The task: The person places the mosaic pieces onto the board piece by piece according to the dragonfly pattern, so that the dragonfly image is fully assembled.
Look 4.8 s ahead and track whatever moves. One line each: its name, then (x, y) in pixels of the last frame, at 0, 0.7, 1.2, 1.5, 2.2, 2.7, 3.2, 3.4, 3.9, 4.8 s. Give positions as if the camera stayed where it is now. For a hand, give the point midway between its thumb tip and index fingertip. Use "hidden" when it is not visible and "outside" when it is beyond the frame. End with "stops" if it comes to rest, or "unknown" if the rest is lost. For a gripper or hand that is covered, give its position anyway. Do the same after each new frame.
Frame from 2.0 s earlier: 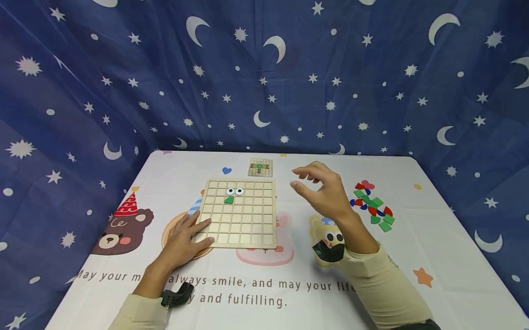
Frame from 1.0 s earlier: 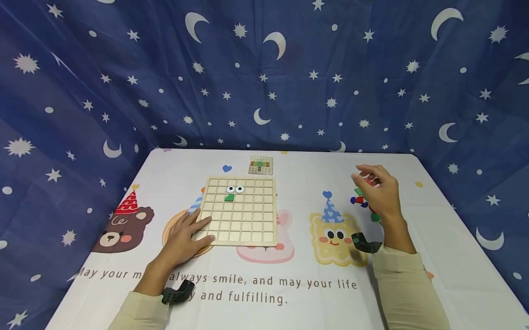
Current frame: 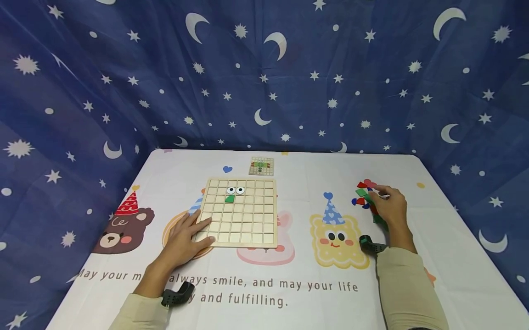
green quarter-circle mosaic piece: (369, 199) (370, 198) (371, 196) (372, 190) (364, 178) (345, 175) (318, 173) (308, 175) (278, 180) (249, 187)
right hand: (372, 188) (368, 196) (367, 194) (370, 186) (361, 176) (342, 173) (315, 173) (303, 173) (275, 178) (245, 186)

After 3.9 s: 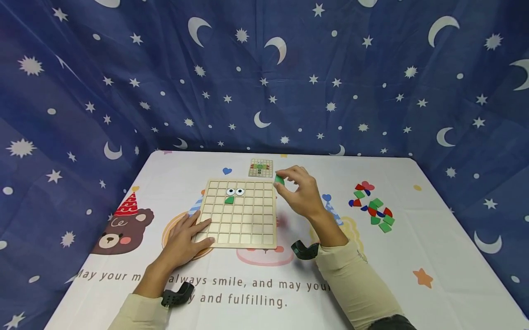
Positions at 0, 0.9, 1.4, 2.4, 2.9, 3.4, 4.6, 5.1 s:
green quarter-circle mosaic piece: (279, 181) (249, 188) (241, 193) (238, 200) stops
right hand: (275, 179) (245, 187) (237, 192) (233, 198) (236, 195) (244, 186) (314, 185) (361, 177)

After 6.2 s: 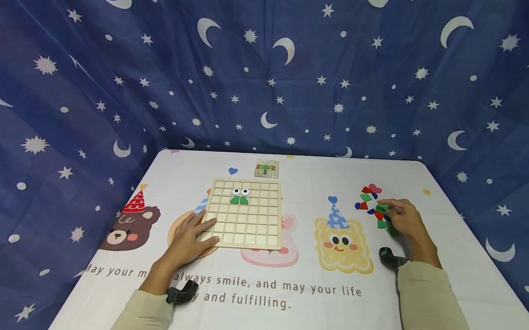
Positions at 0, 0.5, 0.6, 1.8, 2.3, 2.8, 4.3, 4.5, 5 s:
green quarter-circle mosaic piece: (379, 214) (380, 210) (380, 210) (376, 210) (376, 210) (375, 210) (361, 195) (347, 190) (308, 188)
right hand: (383, 207) (381, 209) (381, 208) (375, 209) (372, 211) (372, 211) (359, 194) (346, 190) (306, 188)

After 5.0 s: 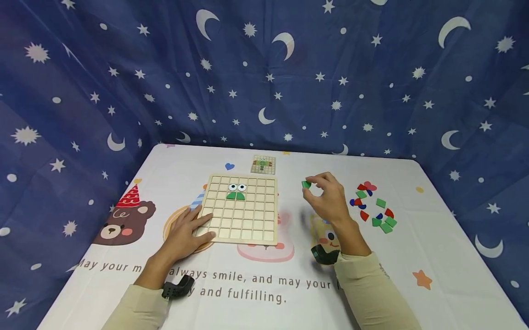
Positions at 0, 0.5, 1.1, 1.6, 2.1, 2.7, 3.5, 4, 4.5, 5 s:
green quarter-circle mosaic piece: (306, 184) (274, 191) (248, 197) (240, 201) stops
right hand: (304, 185) (271, 191) (245, 196) (237, 200) (237, 202) (237, 201) (266, 183) (315, 187) (370, 186) (388, 192)

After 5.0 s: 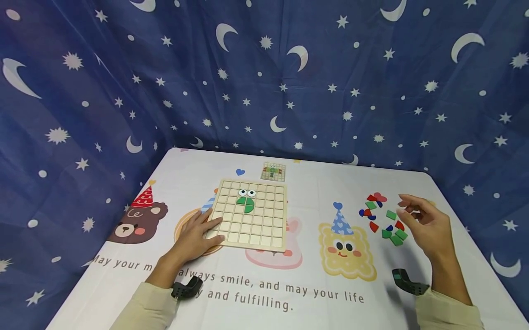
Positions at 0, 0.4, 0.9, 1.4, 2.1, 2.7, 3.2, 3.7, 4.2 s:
green quarter-circle mosaic piece: (386, 234) (386, 234) (386, 234) (382, 233) (379, 233) (375, 211) (350, 195) (314, 192) (278, 193)
right hand: (399, 202) (401, 215) (384, 231) (383, 236) (380, 236) (378, 212) (352, 200) (316, 197) (278, 195)

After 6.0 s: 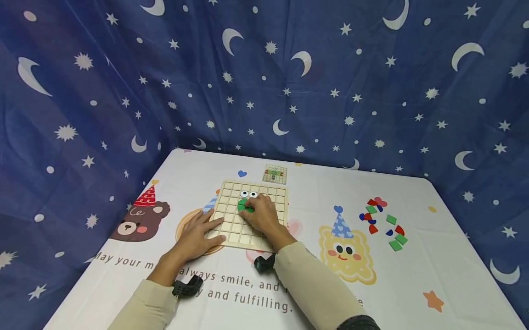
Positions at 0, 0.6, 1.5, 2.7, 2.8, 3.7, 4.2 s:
right hand: (242, 209) (243, 205) (283, 192) (370, 188) (371, 190) (375, 210) (375, 212)

